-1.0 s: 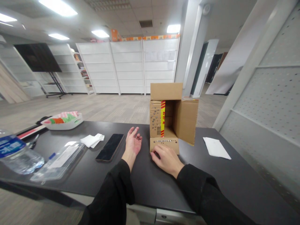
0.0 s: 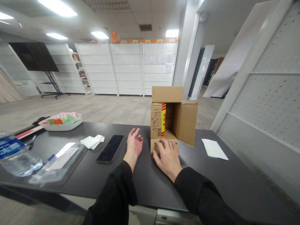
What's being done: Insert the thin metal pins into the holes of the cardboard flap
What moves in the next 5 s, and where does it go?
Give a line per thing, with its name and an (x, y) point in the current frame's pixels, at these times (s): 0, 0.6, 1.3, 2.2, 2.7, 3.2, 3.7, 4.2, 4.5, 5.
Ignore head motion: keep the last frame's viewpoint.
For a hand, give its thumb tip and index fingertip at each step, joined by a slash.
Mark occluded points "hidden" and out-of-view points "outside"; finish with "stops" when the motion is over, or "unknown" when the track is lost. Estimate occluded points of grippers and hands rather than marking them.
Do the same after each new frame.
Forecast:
thin dark metal pin: hidden hidden hidden hidden hidden hidden (156, 143) (161, 149) (158, 163) (155, 163)
right hand: (156, 151)/(156, 145) (156, 148)/(157, 145) (157, 144)/(158, 144) (158, 144)/(158, 143) (158, 143)/(158, 143) (158, 144)/(158, 144) (158, 144)/(158, 145) (164, 150)/(161, 149) (162, 162)/(159, 163) (158, 166)/(155, 168)

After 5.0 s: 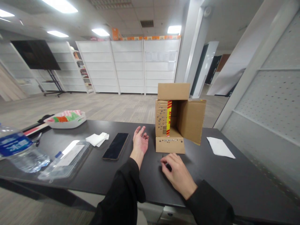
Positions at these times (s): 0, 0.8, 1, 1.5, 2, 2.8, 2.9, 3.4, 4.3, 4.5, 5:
right hand: (164, 163)/(162, 165) (164, 165)/(159, 166) (164, 165)/(159, 166) (169, 145)/(166, 144) (167, 141)/(165, 140) (166, 143)/(165, 141) (166, 143)/(165, 141) (166, 142)/(165, 142) (166, 144)/(165, 144) (167, 145)/(165, 146) (168, 147)/(166, 147)

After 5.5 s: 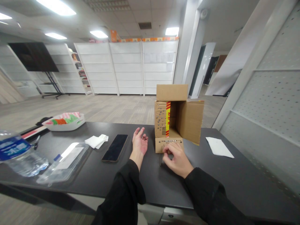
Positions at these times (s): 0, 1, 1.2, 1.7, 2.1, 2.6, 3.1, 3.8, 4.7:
thin dark metal pin: (164, 152) (161, 160) stops
thin dark metal pin: hidden hidden hidden hidden hidden hidden hidden (165, 141) (167, 158)
right hand: (167, 154)/(166, 156) (167, 167)/(164, 168) (167, 167)/(163, 167) (166, 166)/(164, 167) (167, 152)/(165, 152) (167, 144)/(166, 142) (167, 144)/(166, 142) (167, 143)/(167, 143) (170, 159)/(170, 162)

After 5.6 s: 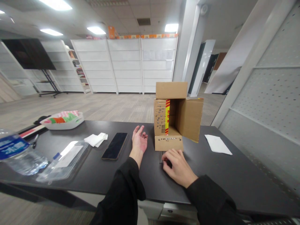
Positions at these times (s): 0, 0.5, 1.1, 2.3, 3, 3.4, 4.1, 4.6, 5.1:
right hand: (166, 162)/(164, 163) (167, 163)/(164, 165) (167, 163)/(165, 164) (168, 141)/(167, 140) (168, 140)/(167, 140) (167, 140)/(167, 140) (166, 140)/(166, 141) stops

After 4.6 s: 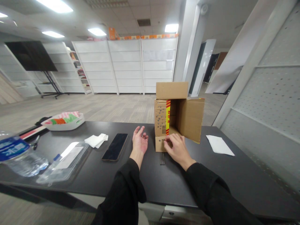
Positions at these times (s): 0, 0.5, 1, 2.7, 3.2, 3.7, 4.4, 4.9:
left hand: (144, 128)/(139, 127) (144, 128)/(139, 127) (144, 128)/(139, 127) (152, 134)/(154, 130) unknown

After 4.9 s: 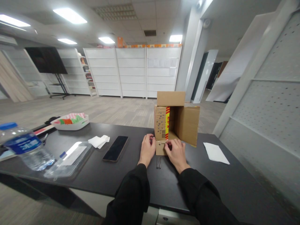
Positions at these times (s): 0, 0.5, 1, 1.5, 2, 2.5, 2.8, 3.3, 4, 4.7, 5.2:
thin dark metal pin: (165, 144) (165, 144) (165, 144) (166, 144) (167, 145) (165, 151) (165, 164) (162, 164) hidden hidden hidden
left hand: (153, 138)/(154, 136) (151, 136)/(151, 135) (154, 138)/(154, 136) (156, 142)/(155, 137) (154, 141)/(154, 136) (153, 141)/(153, 136) (152, 140)/(152, 136) (149, 141)/(151, 138) (150, 146)/(151, 144) stops
right hand: (168, 144)/(167, 145) (167, 143)/(167, 145) (167, 144)/(167, 145) (168, 144)/(168, 144) (169, 146)/(169, 147) (169, 154)/(167, 156) (168, 166)/(167, 169) (166, 169)/(163, 171) (161, 168)/(159, 164) (160, 167)/(156, 165) (159, 166)/(156, 164)

